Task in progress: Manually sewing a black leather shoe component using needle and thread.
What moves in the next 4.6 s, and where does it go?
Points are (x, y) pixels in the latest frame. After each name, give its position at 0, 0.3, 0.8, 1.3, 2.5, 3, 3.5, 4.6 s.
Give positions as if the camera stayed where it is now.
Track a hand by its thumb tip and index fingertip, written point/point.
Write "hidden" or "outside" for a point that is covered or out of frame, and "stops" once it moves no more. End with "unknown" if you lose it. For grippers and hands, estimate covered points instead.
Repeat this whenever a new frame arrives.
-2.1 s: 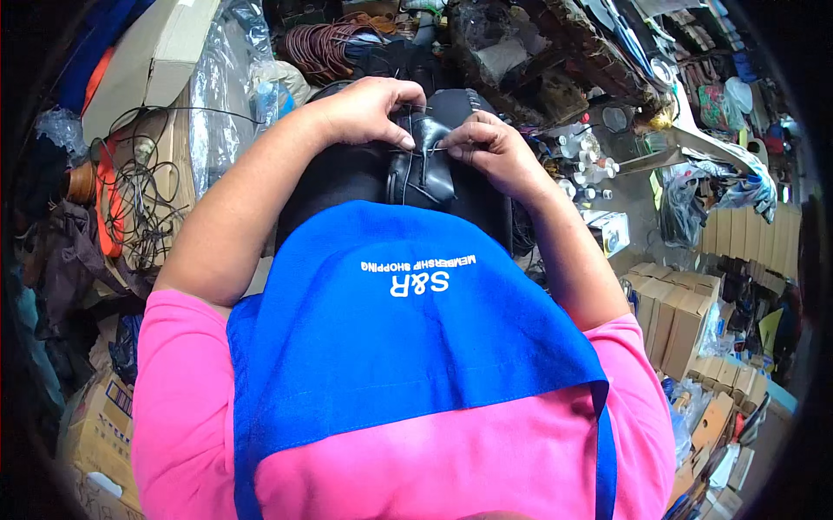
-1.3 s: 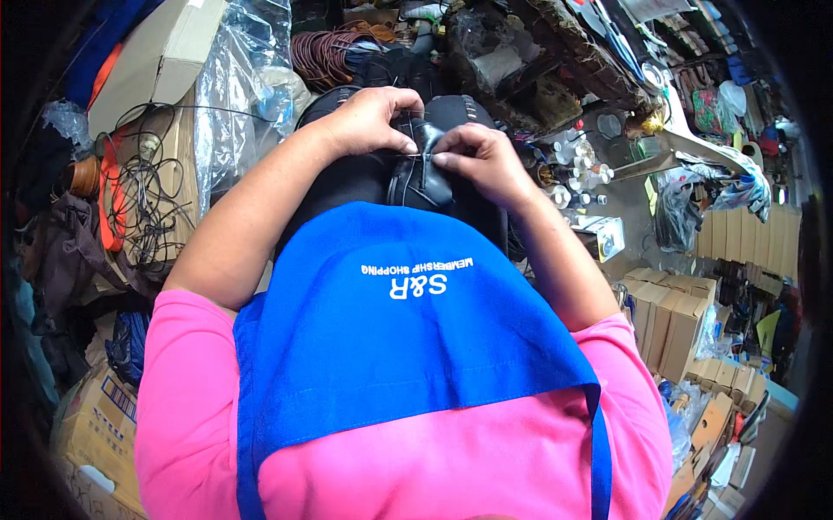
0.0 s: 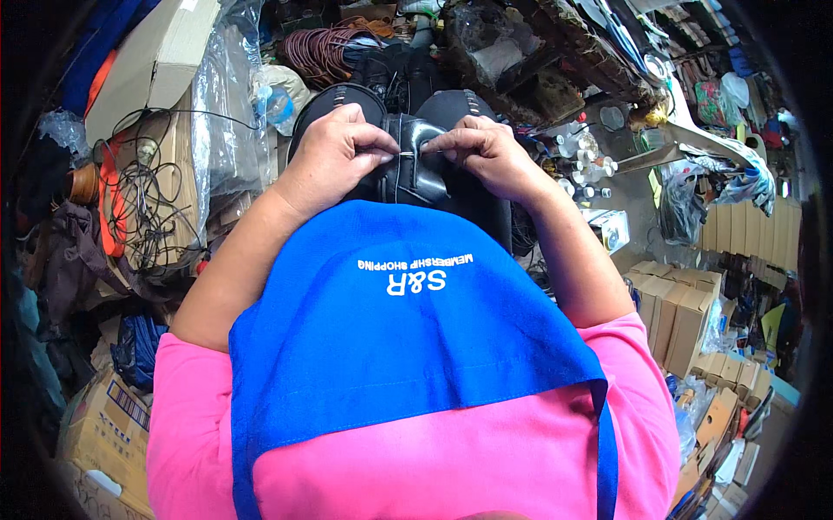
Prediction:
steel sewing needle: (401, 155) (405, 155) (416, 153) hidden hidden hidden (446, 171) (437, 153)
black sewing thread: (407, 191) (408, 190) (407, 191) (407, 189) (401, 144) (408, 188) (432, 188) (418, 196)
left hand: (380, 158)/(389, 146) (388, 156)/(399, 146) (380, 164)/(390, 146) (391, 151)/(386, 144) (227, 82)/(236, 100) (399, 136)/(422, 102) (413, 148)/(421, 123) (411, 152)/(420, 123)
right hand: (455, 161)/(428, 152) (447, 161)/(426, 153) (432, 163)/(422, 145) (422, 153)/(428, 145) (542, 92)/(532, 103) (440, 147)/(433, 117) (477, 177)/(464, 165) (459, 158)/(446, 148)

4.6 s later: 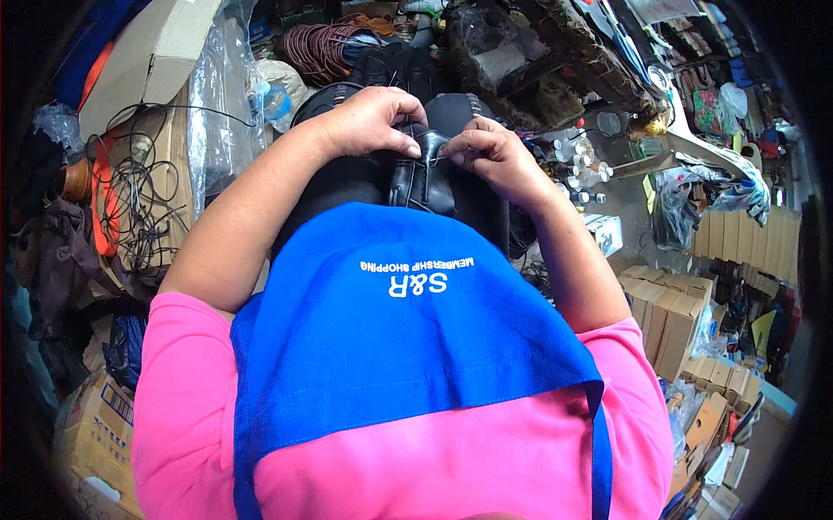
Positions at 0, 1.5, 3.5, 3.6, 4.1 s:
steel sewing needle: (437, 157) (414, 159) hidden hidden hidden
black sewing thread: (416, 200) (408, 202) (409, 150) (436, 145) (417, 153)
left hand: (411, 155)/(420, 126) (371, 162)/(395, 154) (258, 158)/(261, 153) (256, 96)/(260, 99) (199, 90)/(203, 103)
right hand: (459, 163)/(446, 153) (450, 164)/(435, 156) (518, 148)/(518, 146) (548, 96)/(529, 96) (604, 135)/(595, 136)

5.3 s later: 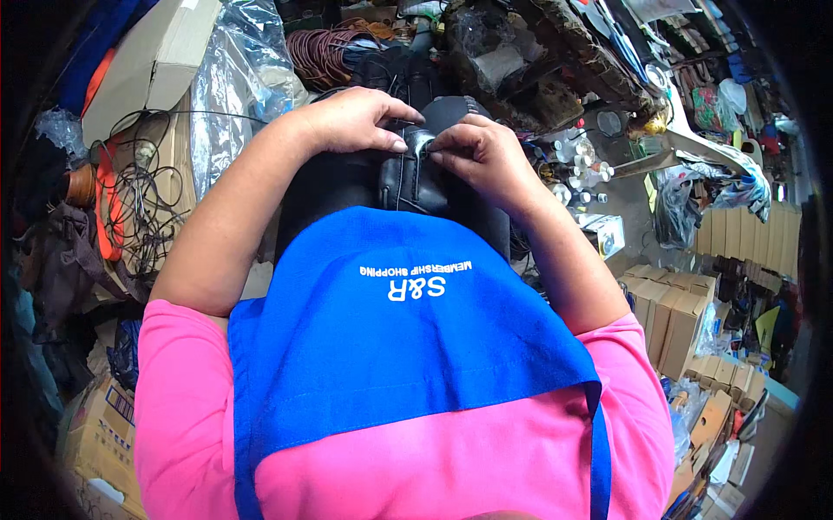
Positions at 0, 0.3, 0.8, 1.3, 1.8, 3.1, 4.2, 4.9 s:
steel sewing needle: (428, 148) (433, 152) (412, 152) (414, 153) (416, 155) (397, 149) hidden hidden
black sewing thread: (409, 201) (412, 202) (408, 200) (408, 204) (408, 203) (409, 196) (416, 147) (433, 159)
left hand: (394, 148)/(412, 122) (404, 155)/(417, 129) (374, 133)/(404, 122) (380, 156)/(386, 146) (381, 159)/(397, 152) (379, 152)/(374, 145) (211, 96)/(210, 102) (404, 169)/(421, 144)
right hand: (442, 161)/(437, 148) (443, 159)/(437, 149) (447, 171)/(433, 156) (452, 158)/(433, 151) (448, 162)/(432, 151) (449, 147)/(456, 147) (585, 104)/(571, 107) (452, 171)/(439, 150)

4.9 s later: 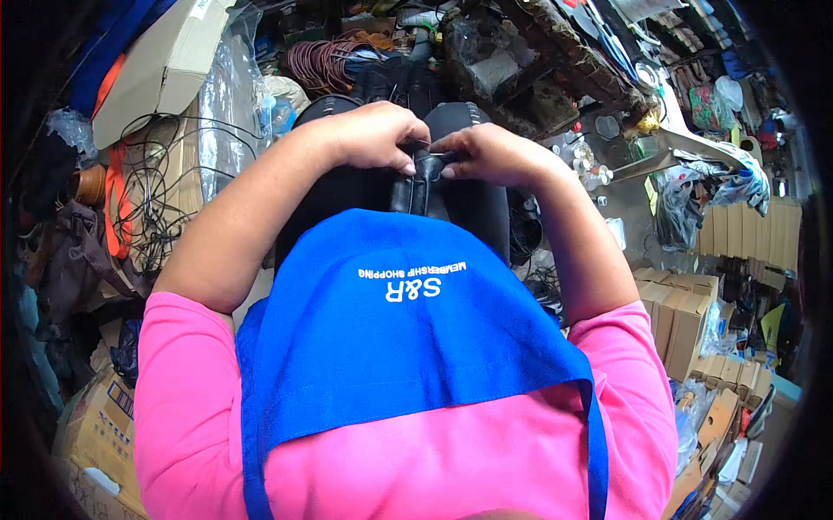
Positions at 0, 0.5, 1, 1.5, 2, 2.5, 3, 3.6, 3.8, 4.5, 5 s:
steel sewing needle: hidden hidden (444, 163) (444, 164) (435, 165) (426, 167) (417, 169) (420, 165) (410, 162) (395, 162) hidden
black sewing thread: (431, 162) (441, 169) (413, 169) (413, 169) (411, 171) (408, 173) (406, 175) (406, 173) (407, 170) (417, 159) (413, 163)
left hand: (404, 172)/(420, 149) (417, 166)/(426, 145) (418, 165)/(427, 144) (417, 163)/(426, 144) (405, 145)/(420, 117) (374, 172)/(385, 161) (383, 174)/(398, 162) (379, 173)/(397, 161) (386, 170)/(395, 155) (377, 166)/(370, 162) (341, 175)/(357, 167)
right hand: (450, 174)/(437, 154) (476, 161)/(470, 146) (467, 175)/(462, 163) (461, 169)/(451, 160) (453, 177)/(450, 165) (456, 197)/(432, 173) (468, 174)/(438, 163) (452, 177)/(434, 164) (442, 172)/(430, 155) (452, 162)/(463, 160) (466, 166)/(466, 161)

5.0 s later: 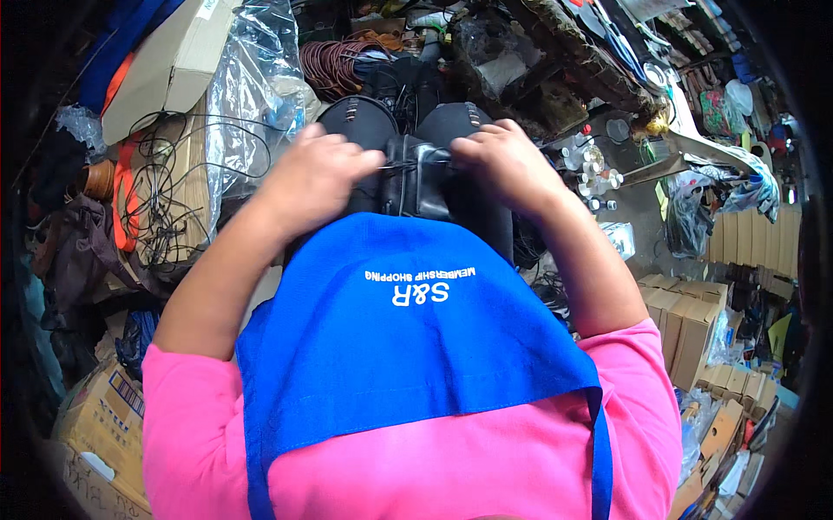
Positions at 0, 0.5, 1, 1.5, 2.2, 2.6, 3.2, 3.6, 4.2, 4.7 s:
steel sewing needle: hidden hidden hidden (452, 144) (455, 168) (454, 165) (442, 170) (425, 168) stops
black sewing thread: (416, 162) (432, 151) (411, 207) (423, 196) (419, 178) (419, 178) (418, 176) (411, 175) (412, 175) (409, 190)
left hand: (345, 173)/(361, 166) (280, 73)/(293, 87) (384, 145)/(406, 112) (426, 161)/(436, 135) (421, 167)/(427, 146) (423, 167)/(428, 145) (417, 168)/(425, 147) (399, 152)/(417, 117) (381, 170)/(394, 162) (383, 178)/(407, 169)
right hand: (471, 166)/(471, 162) (517, 87)/(503, 94) (455, 151)/(442, 128) (462, 168)/(462, 148) (481, 178)/(472, 166) (485, 177)/(471, 163) (460, 178)/(455, 166) (451, 187)/(443, 169) (463, 171)/(440, 165) (459, 175)/(438, 168)

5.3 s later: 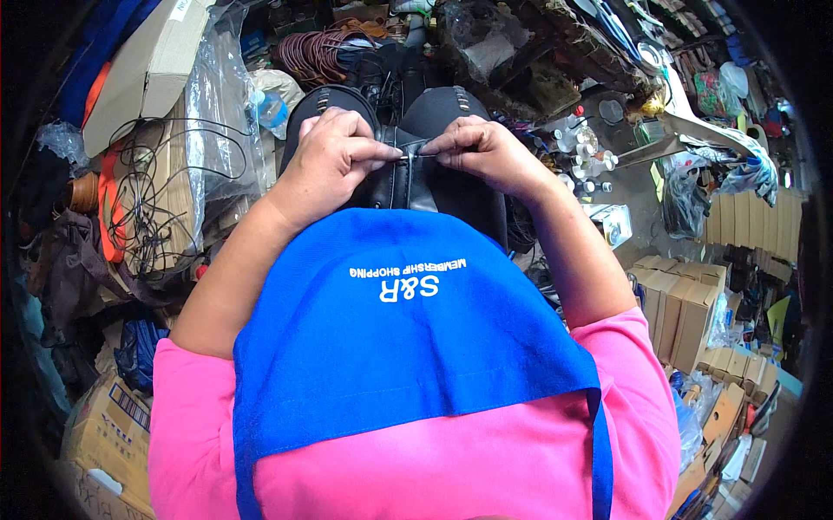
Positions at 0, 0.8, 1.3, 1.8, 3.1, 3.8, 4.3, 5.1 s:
black leather shoe piece: (404, 172) (404, 172) (404, 172) (404, 172) (400, 168) (398, 169) (395, 171) (374, 153)
steel sewing needle: hidden hidden hidden (497, 127) (427, 137) (424, 140) hidden hidden
black sewing thread: (396, 175) (391, 179) (397, 153) (400, 146) (392, 154) (393, 155) (434, 136) (476, 138)
left hand: (365, 163)/(393, 153) (388, 156)/(388, 140) (371, 156)/(378, 148) (227, 166)/(229, 168) (390, 139)/(402, 122) (389, 143)/(404, 126) (404, 150)/(407, 131) (400, 212)/(394, 214)
right hand: (444, 165)/(423, 151) (416, 153)/(421, 146) (431, 153)/(429, 143) (508, 135)/(508, 132) (450, 143)/(442, 132) (444, 139)/(435, 132) (467, 128)/(461, 120) (401, 167)/(378, 138)

